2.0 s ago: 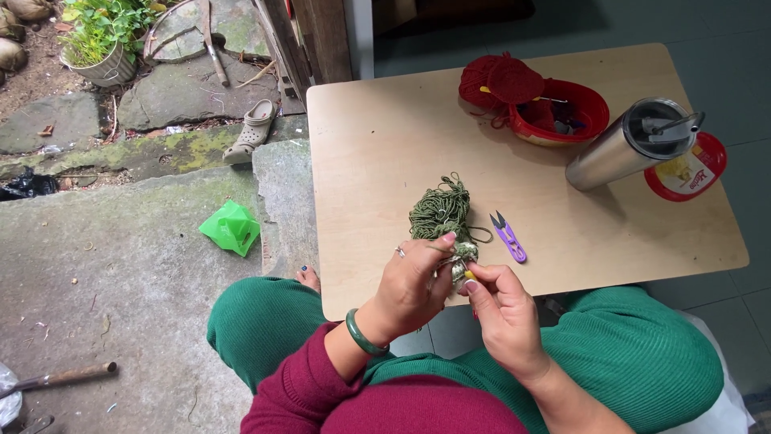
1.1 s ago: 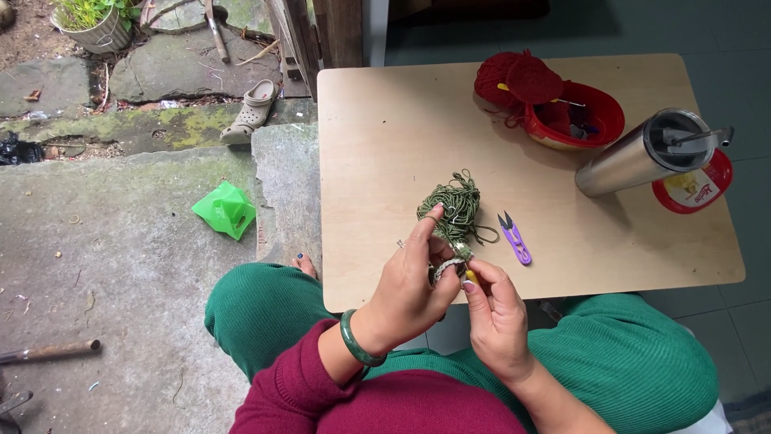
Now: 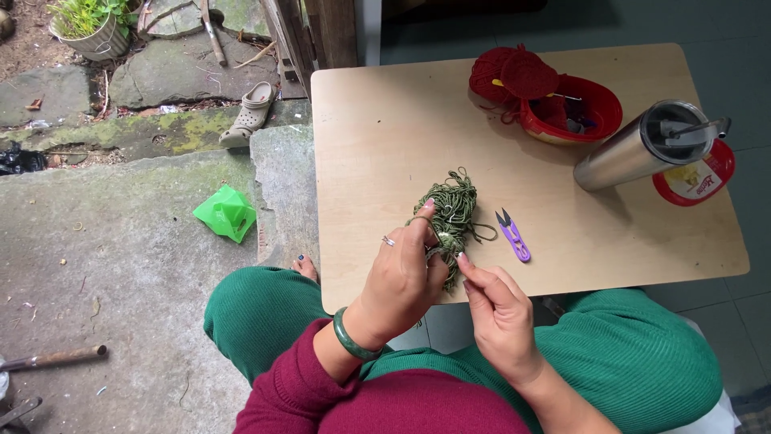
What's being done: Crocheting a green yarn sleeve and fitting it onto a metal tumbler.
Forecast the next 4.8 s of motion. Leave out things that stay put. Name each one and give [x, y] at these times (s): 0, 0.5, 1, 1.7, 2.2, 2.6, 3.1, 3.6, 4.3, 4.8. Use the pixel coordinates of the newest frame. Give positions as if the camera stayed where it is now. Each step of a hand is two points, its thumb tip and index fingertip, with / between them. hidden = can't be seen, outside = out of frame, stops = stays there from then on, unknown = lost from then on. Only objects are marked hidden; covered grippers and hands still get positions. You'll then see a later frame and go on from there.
yellow-handled crochet hook: [470, 276] [472, 275] [481, 277] [485, 278] [484, 271] [490, 281] [511, 287] [500, 307] [487, 280] [499, 279]
green and white crocheted sleeve: [443, 253] [439, 260] [436, 274] [434, 271] [434, 280] [426, 297] [422, 308] [421, 320] [461, 288] [471, 272]
left hand: [430, 251]/[429, 210] [425, 256]/[426, 206] [422, 261]/[432, 213] [451, 271]/[466, 209] [455, 279]/[468, 217] [454, 303]/[477, 240] [448, 309]/[483, 257] [446, 325]/[489, 281] [481, 293]/[488, 230] [457, 275]/[471, 234]
right hand: [468, 285]/[460, 259] [468, 285]/[455, 259] [487, 286]/[459, 267] [492, 278]/[473, 273] [485, 276]/[475, 262] [492, 285]/[482, 274] [508, 287]/[492, 284] [508, 314]/[493, 301] [493, 281]/[481, 266] [504, 284]/[502, 268]

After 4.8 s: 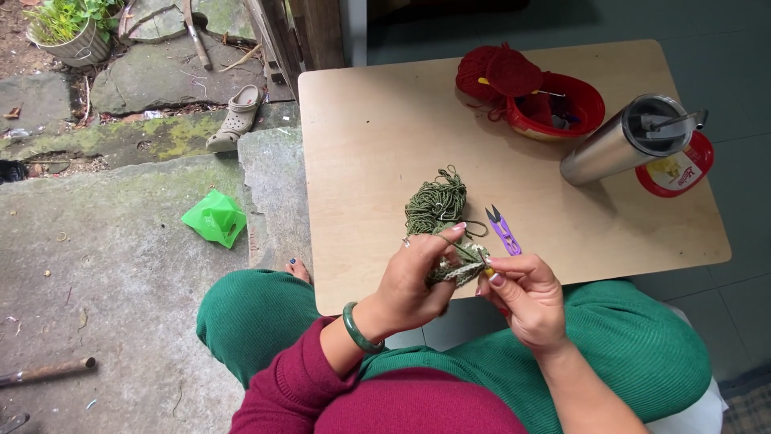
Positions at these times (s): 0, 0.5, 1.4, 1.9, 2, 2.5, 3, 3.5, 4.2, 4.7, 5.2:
yellow-handled crochet hook: [489, 272] [484, 271] [474, 276] [469, 279] [467, 281] [470, 279] [473, 277] [476, 275] [490, 282] [475, 282] [471, 278]
green and white crocheted sleeve: [461, 266] [453, 277] [440, 264] [435, 258] [435, 258] [438, 254] [444, 256] [439, 259] [438, 260] [433, 271] [434, 267]
left hand: [448, 270]/[460, 228] [457, 268]/[455, 214] [442, 265]/[452, 241] [442, 262]/[449, 249] [439, 260]/[449, 248] [436, 258]/[453, 253] [448, 258]/[438, 245] [439, 263]/[436, 253] [432, 262]/[441, 258] [435, 265]/[425, 240] [434, 265]/[430, 250]
right hand: [495, 278]/[492, 262] [487, 275]/[481, 260] [485, 286]/[464, 262] [473, 290]/[457, 261] [469, 290]/[453, 262] [471, 287]/[454, 264] [478, 278]/[470, 259] [477, 283]/[474, 269] [485, 283]/[469, 270] [476, 288]/[470, 272] [472, 288]/[467, 271]

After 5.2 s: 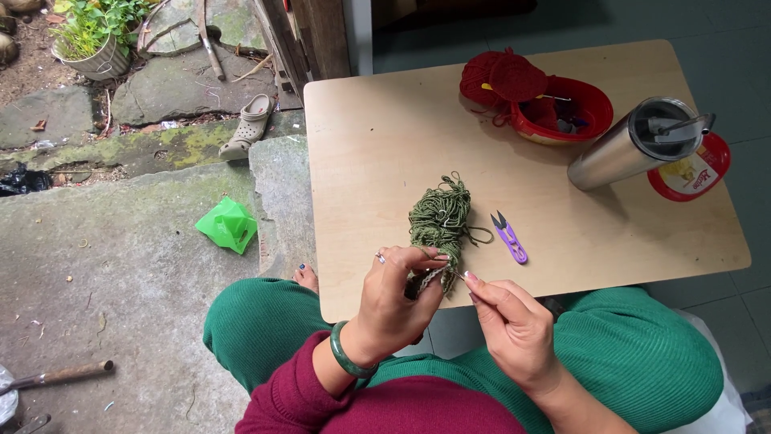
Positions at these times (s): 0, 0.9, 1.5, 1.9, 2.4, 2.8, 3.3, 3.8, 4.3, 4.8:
green and white crocheted sleeve: [434, 276] [438, 261] [442, 259] [447, 263] [450, 271] [461, 312] [471, 327] [464, 322] [455, 308] [453, 300]
left hand: [435, 274]/[429, 259] [438, 269]/[445, 266] [447, 271]/[452, 266] [447, 268]/[440, 261] [429, 269]/[460, 237] [450, 292]/[446, 231] [443, 288]/[447, 229] [445, 286]/[445, 227] [438, 282]/[445, 238] [436, 274]/[441, 232]
right hand: [474, 297]/[468, 280] [472, 294]/[462, 275] [475, 288]/[468, 270] [471, 290]/[468, 262] [479, 289]/[479, 259] [485, 303]/[480, 275] [493, 313]/[479, 286] [489, 308]/[472, 285] [485, 305]/[466, 281] [482, 302]/[459, 277]

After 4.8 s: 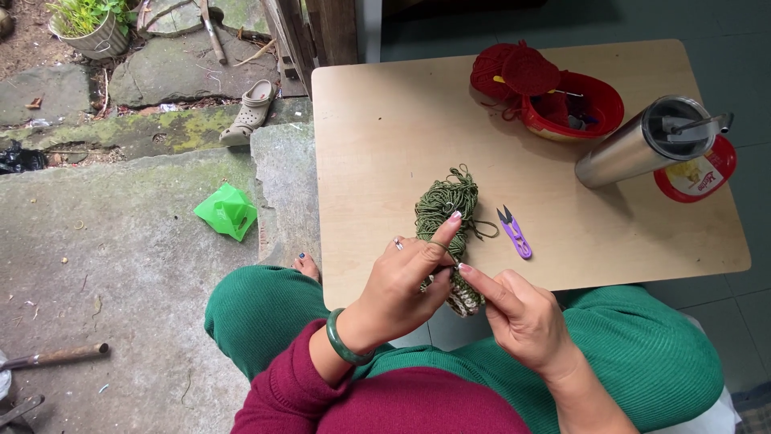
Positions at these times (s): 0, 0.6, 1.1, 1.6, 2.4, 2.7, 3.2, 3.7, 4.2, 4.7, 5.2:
yellow-handled crochet hook: hidden hidden [502, 268] [485, 273] [474, 277] [474, 272] [465, 274] [462, 281] [462, 280] stops
green and white crocheted sleeve: [461, 292] [469, 278] [486, 239] [479, 254] [476, 254] [476, 255] [449, 266] [446, 270] [451, 266] [437, 267] [436, 262]
left hand: [446, 265]/[454, 223] [458, 257]/[472, 236] [457, 256]/[452, 231] [460, 256]/[446, 230] [453, 254]/[456, 238] [466, 261]/[440, 224] [450, 270]/[415, 199] [447, 277]/[414, 190] [452, 277]/[411, 196] [431, 272]/[404, 191] [431, 260]/[412, 205]
right hand: [488, 295]/[468, 269] [484, 280]/[473, 254] [500, 276]/[508, 259] [487, 285]/[489, 267] [478, 286]/[478, 281] [479, 281]/[483, 280] [466, 287]/[469, 277] [463, 293]/[468, 286] [465, 289]/[470, 284] [466, 290]/[467, 278] [469, 286]/[469, 275]

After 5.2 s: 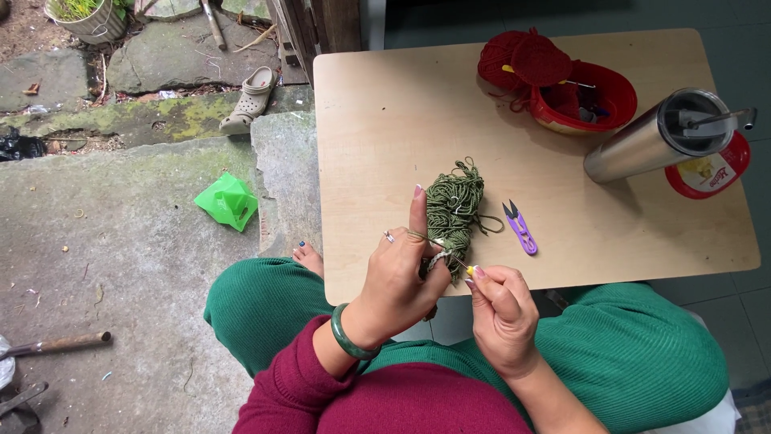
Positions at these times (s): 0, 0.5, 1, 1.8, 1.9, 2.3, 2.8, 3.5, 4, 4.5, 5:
yellow-handled crochet hook: [470, 271] [472, 269] [495, 284] [512, 261] [511, 264] [518, 282] [493, 260] [503, 249] [504, 255] [515, 248] [513, 264]
green and white crocheted sleeve: [441, 259] [439, 259] [452, 279] [431, 274] [430, 277] [432, 283] [461, 239] [464, 257] [479, 244] [455, 257] [433, 269]
left hand: [436, 256]/[418, 200] [429, 250]/[425, 187] [470, 272]/[492, 219] [463, 270]/[498, 201] [460, 271]/[497, 209] [461, 281]/[508, 232] [477, 243]/[481, 173] [474, 239]/[497, 176] [487, 247]/[490, 175] [481, 250]/[487, 185] [459, 261]/[493, 223]
right hand: [473, 283]/[474, 272] [476, 280]/[474, 270] [501, 285]/[504, 291] [527, 268]/[519, 259] [527, 270]/[518, 264] [526, 287]/[525, 292] [497, 263]/[491, 257] [505, 255]/[501, 241] [508, 259]/[500, 253] [518, 253]/[521, 243] [516, 265]/[517, 264]

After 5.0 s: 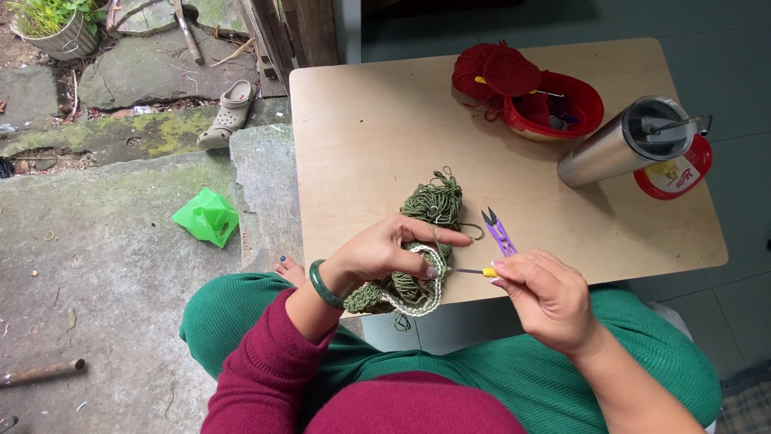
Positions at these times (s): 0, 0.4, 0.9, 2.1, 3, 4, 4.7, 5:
yellow-handled crochet hook: [490, 272] [714, 231] [517, 258] [553, 248] [518, 267] [507, 250] [509, 247] [514, 250]
green and white crocheted sleeve: [412, 281] [443, 267] [447, 266] [486, 260] [465, 240] [454, 234] [464, 242] [463, 233]
left hand: [437, 272]/[468, 233] [455, 261]/[469, 252] [469, 253]/[483, 240] [472, 271]/[476, 271] [456, 264]/[460, 259] [461, 231]/[448, 191] [470, 259]/[467, 196] [460, 249]/[464, 193]
right hand: [493, 273]/[493, 273] [747, 238]/[686, 251] [485, 257]/[486, 261] [508, 240]/[505, 229] [477, 267]/[480, 255] [480, 251]/[469, 247] [478, 260]/[477, 255] [481, 265]/[479, 262]

